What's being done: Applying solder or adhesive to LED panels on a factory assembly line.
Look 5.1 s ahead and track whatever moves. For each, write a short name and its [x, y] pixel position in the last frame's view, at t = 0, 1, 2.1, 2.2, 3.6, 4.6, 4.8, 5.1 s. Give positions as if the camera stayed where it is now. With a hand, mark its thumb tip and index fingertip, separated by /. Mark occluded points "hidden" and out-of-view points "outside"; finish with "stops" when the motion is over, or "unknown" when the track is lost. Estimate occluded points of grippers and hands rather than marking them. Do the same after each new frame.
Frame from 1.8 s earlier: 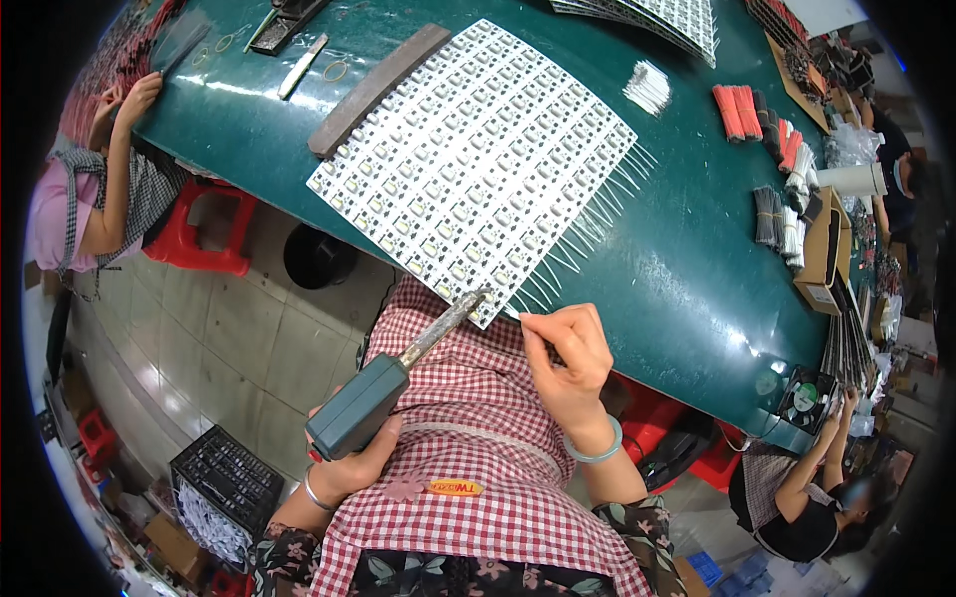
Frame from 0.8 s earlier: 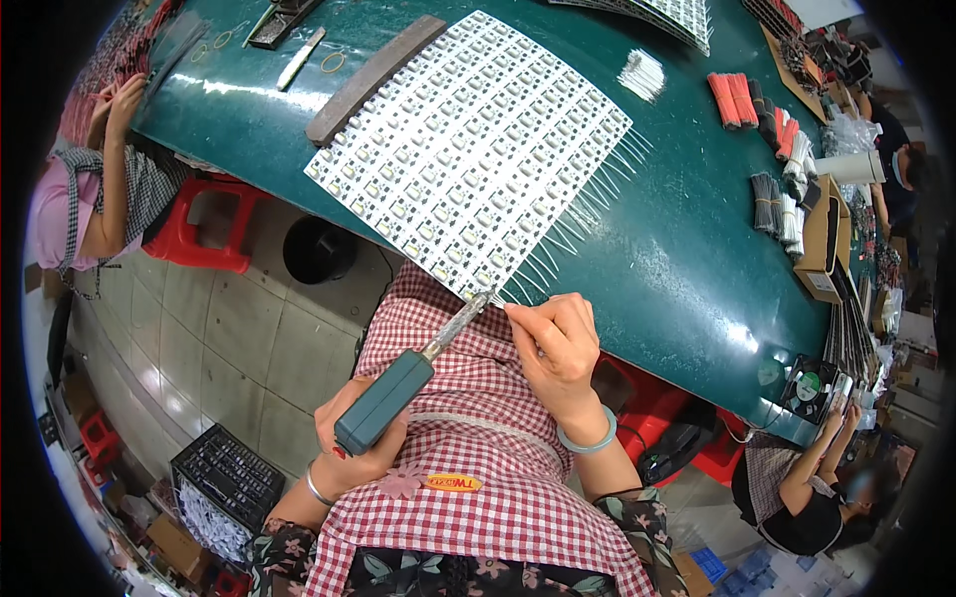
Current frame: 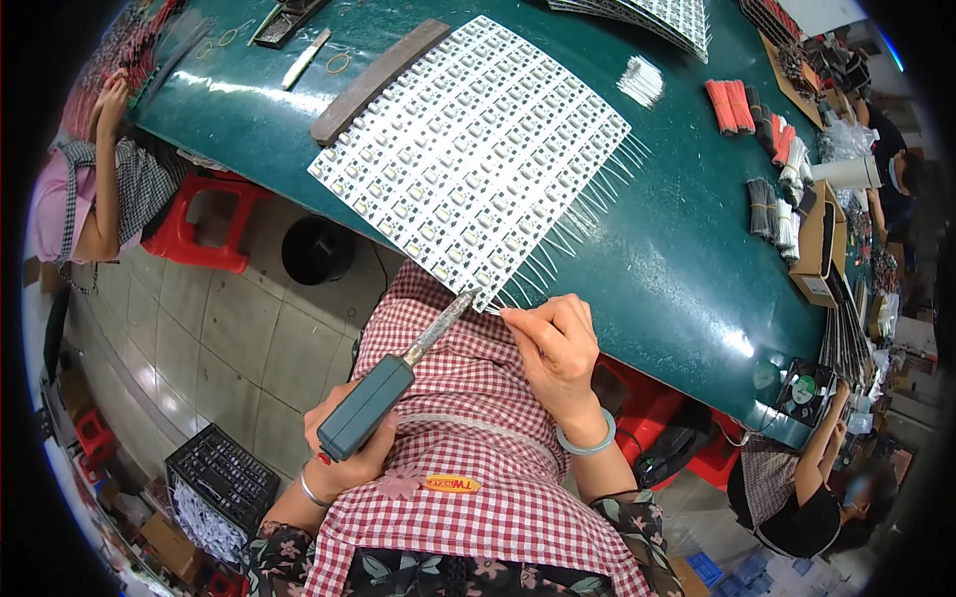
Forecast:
soldering iron with dark green handle: [388, 381] [393, 388] [384, 386] [384, 386] [392, 391] [361, 377] [369, 376] [372, 376]
short white wire: [494, 309] [492, 312] [493, 310] [493, 309] [487, 314] [466, 301] stops
right hand: [512, 322]/[510, 312] [509, 325]/[509, 315] [510, 321]/[510, 314] [510, 321]/[510, 313] [503, 324]/[504, 319] [473, 310]/[474, 304] stops

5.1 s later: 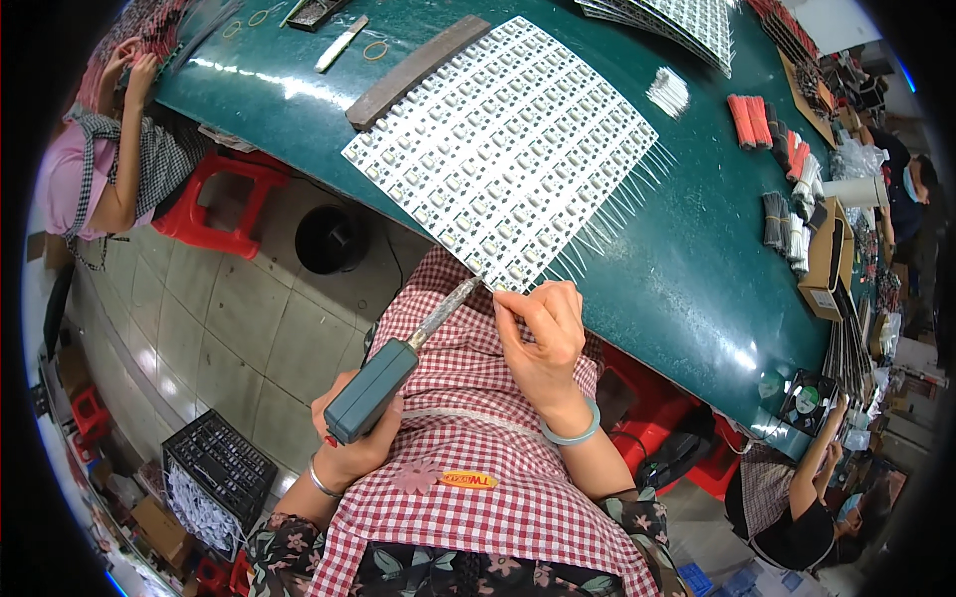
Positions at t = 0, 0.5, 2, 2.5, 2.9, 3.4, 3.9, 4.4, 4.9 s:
soldering iron with dark green handle: [393, 366] [386, 369] [399, 360] [385, 365] [370, 335] [365, 320] [368, 330] [381, 346] [395, 353]
small bunch of short white wires: hidden hidden hidden hidden hidden [664, 106] [628, 163] [513, 278] [508, 284]
left hand: [395, 404]/[391, 386] [394, 411]/[388, 393] [403, 396]/[397, 378] [393, 405]/[387, 382] [389, 381]/[385, 350] [383, 365]/[375, 339] [388, 378]/[387, 353] [391, 390]/[385, 363] [396, 397]/[392, 376]
right hand: [500, 302]/[504, 297] [499, 302]/[503, 297] [505, 291]/[510, 281] [506, 290]/[510, 283] [637, 191]/[642, 189] [660, 116]/[667, 114] [636, 176]/[641, 171] [520, 294]/[526, 282] [516, 303]/[520, 287]

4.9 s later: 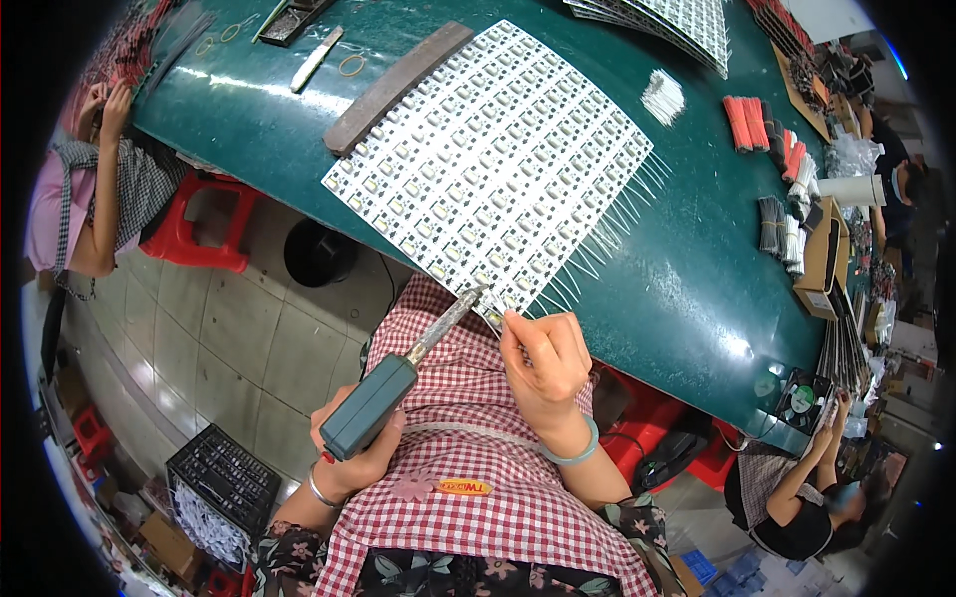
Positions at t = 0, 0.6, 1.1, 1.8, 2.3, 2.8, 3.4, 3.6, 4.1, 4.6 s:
right hand: [509, 326]/[514, 313] [508, 326]/[512, 312] [510, 325]/[512, 313] [524, 309]/[529, 300] [521, 309]/[526, 298] unknown

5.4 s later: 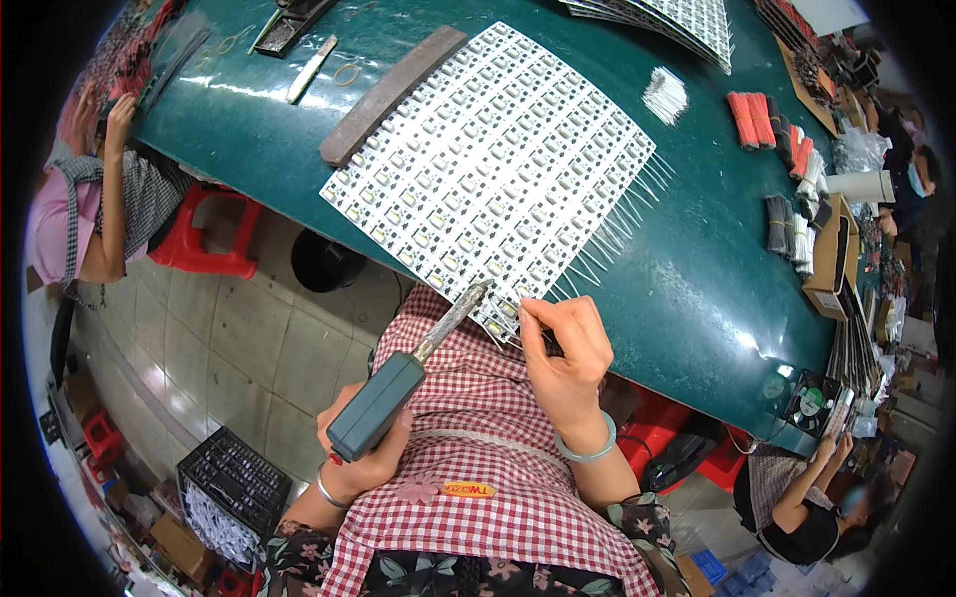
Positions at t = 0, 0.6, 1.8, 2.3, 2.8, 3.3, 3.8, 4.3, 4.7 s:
soldering iron with dark green handle: [399, 378] [412, 371] [403, 372] [416, 368] [400, 379] [401, 373] [416, 360] [419, 357] [426, 355]
small bunch of short white wires: [518, 301] [511, 298] [523, 287] [519, 282] [516, 283] [546, 286] [523, 275] stops
left hand: [401, 419]/[397, 397] [410, 407]/[402, 388] [406, 416]/[402, 393] [415, 405]/[410, 384] [405, 422]/[401, 401] [405, 419]/[400, 395] [415, 405]/[410, 383] [418, 402]/[411, 381] [420, 395]/[414, 378]
right hand: [525, 313]/[530, 304] [519, 310]/[522, 305] [539, 296]/[540, 289] [534, 292]/[536, 283] [532, 293]/[533, 284] [550, 299]/[555, 284] [531, 293]/[535, 279] stops

